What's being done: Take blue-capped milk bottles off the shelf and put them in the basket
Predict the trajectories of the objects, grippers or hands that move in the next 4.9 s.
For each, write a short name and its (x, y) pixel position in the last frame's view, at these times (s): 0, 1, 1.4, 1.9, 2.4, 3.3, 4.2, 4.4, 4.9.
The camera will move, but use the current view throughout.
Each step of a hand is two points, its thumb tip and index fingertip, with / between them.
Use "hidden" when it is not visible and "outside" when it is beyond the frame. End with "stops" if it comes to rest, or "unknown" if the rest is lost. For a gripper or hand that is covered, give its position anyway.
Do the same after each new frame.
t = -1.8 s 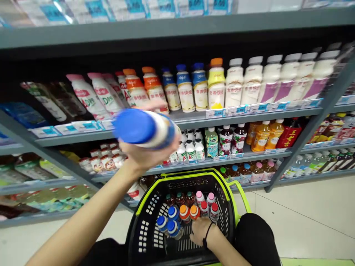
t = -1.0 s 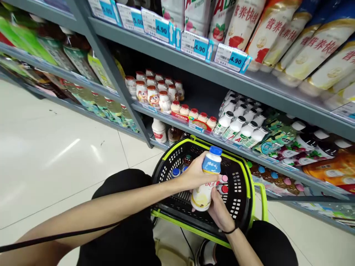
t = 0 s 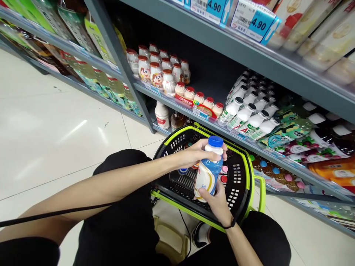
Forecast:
blue-capped milk bottle: (209, 169) (207, 168) (204, 161) (204, 163) (205, 163) (215, 165) (208, 162) (208, 161) (214, 163)
left hand: (223, 159)/(225, 151) (219, 145)/(218, 152) (214, 136)/(213, 143) (214, 137)/(214, 144) (214, 135)/(214, 143) (205, 124)/(218, 134) (198, 118)/(218, 128) stops
right hand: (198, 187)/(202, 175) (197, 185)/(203, 170) (195, 187)/(207, 167) (194, 188)/(207, 167) (196, 187)/(206, 168) (230, 178)/(205, 189) (210, 188)/(214, 177) (206, 187)/(217, 174) (224, 180)/(237, 177)

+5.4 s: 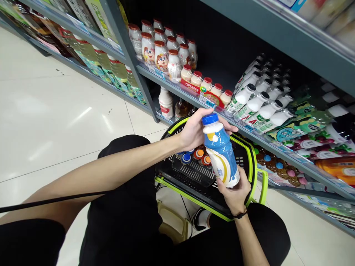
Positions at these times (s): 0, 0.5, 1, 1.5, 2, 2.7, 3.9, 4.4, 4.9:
blue-capped milk bottle: (221, 151) (212, 156) (211, 163) (199, 166) (196, 166) (195, 165) hidden hidden (194, 165)
blue-capped milk bottle: hidden hidden hidden hidden hidden outside outside outside (286, 164)
left hand: (213, 107)/(230, 124) (221, 115)/(227, 141) (221, 159)/(206, 154) (203, 169)/(199, 163) (197, 169)/(195, 164) (195, 166)/(198, 163) (207, 169)/(209, 164) (209, 167)/(210, 163) (233, 113)/(236, 125)
right hand: (216, 178)/(229, 166) (202, 180)/(216, 171) (203, 175)/(212, 166) (210, 183)/(213, 179) (209, 182)/(213, 178) (212, 180)/(213, 175) outside unknown

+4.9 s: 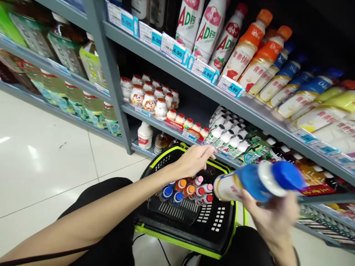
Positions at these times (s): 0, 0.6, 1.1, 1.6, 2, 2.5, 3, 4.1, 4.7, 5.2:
blue-capped milk bottle: (252, 183) (212, 174) (209, 174) (209, 174) (210, 184) (207, 172) (212, 181) (208, 182) stops
left hand: (213, 150)/(216, 157) (222, 165)/(217, 164) (221, 173)/(215, 164) (223, 174)/(223, 163) (222, 171)/(224, 159) (220, 163)/(217, 150) (222, 165)/(224, 153) (219, 176)/(224, 162) (215, 171)/(221, 163) (214, 172)/(222, 162)
right hand: (245, 190)/(259, 171) (217, 191)/(211, 176) (205, 194)/(208, 182) (204, 192)/(209, 184) (219, 198)/(199, 193) (204, 195)/(207, 181) (221, 200)/(199, 193) (199, 211)/(198, 192) stops

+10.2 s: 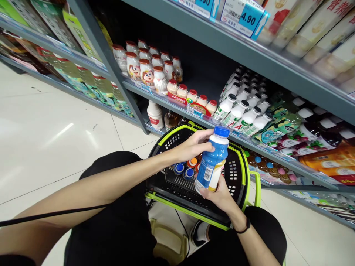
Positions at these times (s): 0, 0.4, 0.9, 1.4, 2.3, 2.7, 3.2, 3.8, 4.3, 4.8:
left hand: (217, 151)/(228, 143) (217, 151)/(228, 143) (217, 151)/(228, 143) (217, 151)/(228, 143) (216, 149)/(227, 142) (215, 143)/(225, 140) (215, 136)/(228, 138) (213, 137)/(227, 139) stops

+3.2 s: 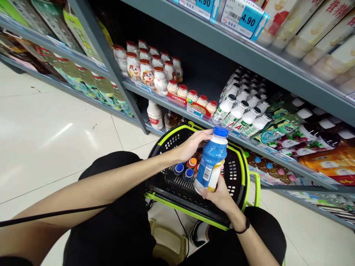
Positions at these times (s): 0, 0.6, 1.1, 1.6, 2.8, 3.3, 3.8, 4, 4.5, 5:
right hand: (198, 189)/(199, 171) (198, 189)/(199, 172) (198, 190)/(200, 172) (198, 190)/(199, 173) (200, 193)/(199, 173) (200, 191)/(198, 174) (207, 195)/(200, 170) (208, 195)/(200, 169) (207, 194)/(199, 170) (202, 191)/(198, 174)

